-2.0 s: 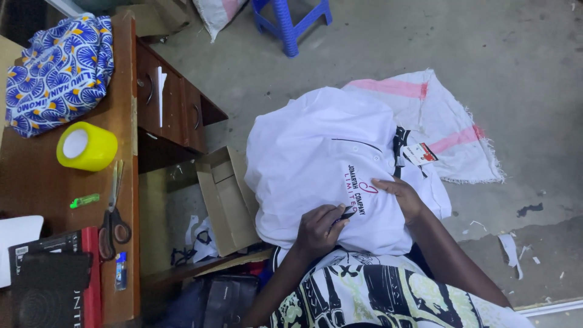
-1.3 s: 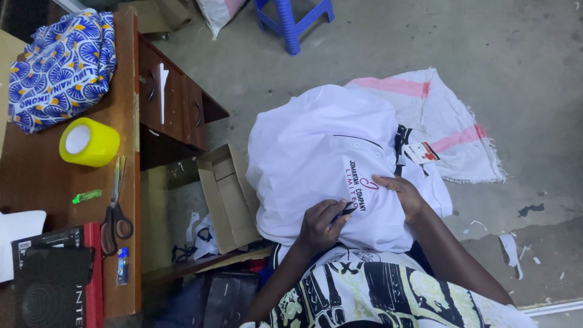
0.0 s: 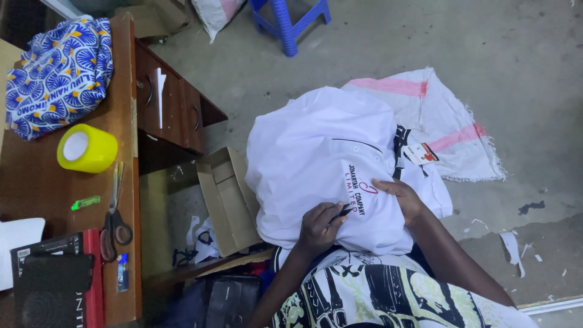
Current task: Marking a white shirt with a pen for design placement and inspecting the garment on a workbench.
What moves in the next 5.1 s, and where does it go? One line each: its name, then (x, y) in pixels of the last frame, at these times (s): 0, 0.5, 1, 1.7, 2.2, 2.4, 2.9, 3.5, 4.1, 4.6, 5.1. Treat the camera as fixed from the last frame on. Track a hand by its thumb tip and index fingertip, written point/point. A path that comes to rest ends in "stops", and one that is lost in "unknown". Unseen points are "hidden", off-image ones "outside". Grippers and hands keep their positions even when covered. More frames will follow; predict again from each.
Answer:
white polo shirt with logo: (342, 173) (341, 175) (336, 172) (327, 174) (327, 172) (330, 174) (345, 163) (334, 166) (338, 172) (330, 170) (334, 167)
small blue thread snips: (343, 211) (336, 212) hidden hidden hidden hidden (237, 190) (177, 194) (114, 199) stops
left hand: (347, 215)/(344, 205) (346, 213)/(343, 203) (313, 169)/(312, 149) (286, 173)/(280, 155) (326, 207)/(336, 189) (320, 223)/(334, 214) (247, 196)/(232, 180) (124, 192)/(124, 186) (269, 197)/(272, 172) (310, 187)/(306, 166) (304, 176)/(311, 171)
right hand: (372, 183)/(361, 183) (370, 183)/(359, 183) (376, 177)/(362, 184) (365, 182)/(352, 186) (368, 175)/(350, 184) (360, 182)/(354, 186) (408, 194)/(392, 177) (392, 181)/(381, 170) (351, 166)/(335, 164) (324, 182)/(318, 167) (329, 191)/(331, 186)

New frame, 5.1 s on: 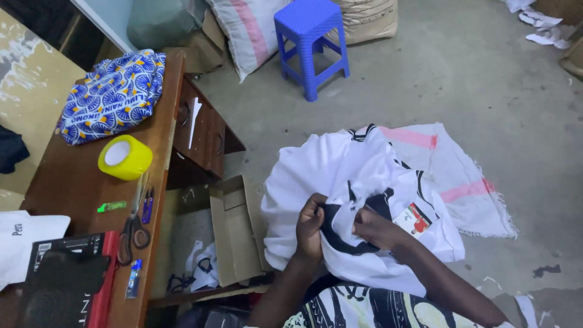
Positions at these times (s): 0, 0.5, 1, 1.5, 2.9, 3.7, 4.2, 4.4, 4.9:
white polo shirt with logo: (351, 200) (345, 202) (339, 196) (335, 202) (341, 202) (339, 202) (338, 205) (336, 204) (339, 193)
left hand: (323, 206)/(329, 202) (384, 256)/(378, 242) (334, 226)/(335, 210) (357, 238)/(366, 231) (347, 196)/(348, 178) (339, 204)/(326, 187) (364, 241)/(382, 223) (362, 237)/(372, 227) (349, 224)/(353, 211)
right hand: (346, 222)/(347, 219) (376, 174)/(368, 168) (359, 170)/(372, 165) (364, 171)/(367, 173) (354, 200)/(347, 195) (366, 202)/(367, 192) (363, 202)/(375, 217) (350, 190)/(372, 207) (347, 201)/(360, 213)

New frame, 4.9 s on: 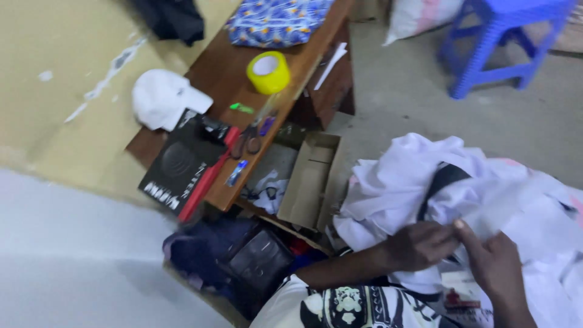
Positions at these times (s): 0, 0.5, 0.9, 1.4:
white polo shirt with logo: (455, 210) (440, 211) (439, 213) (444, 221)
black-handled scissors: (252, 129) (245, 122) (249, 121) (268, 133)
left hand: (448, 245)/(462, 237) (252, 142)/(252, 138) (250, 135)/(242, 139) (260, 158)/(260, 154)
right hand: (460, 223)/(463, 242) (459, 243)/(465, 252) (442, 238)/(447, 244) (465, 236)/(455, 238)

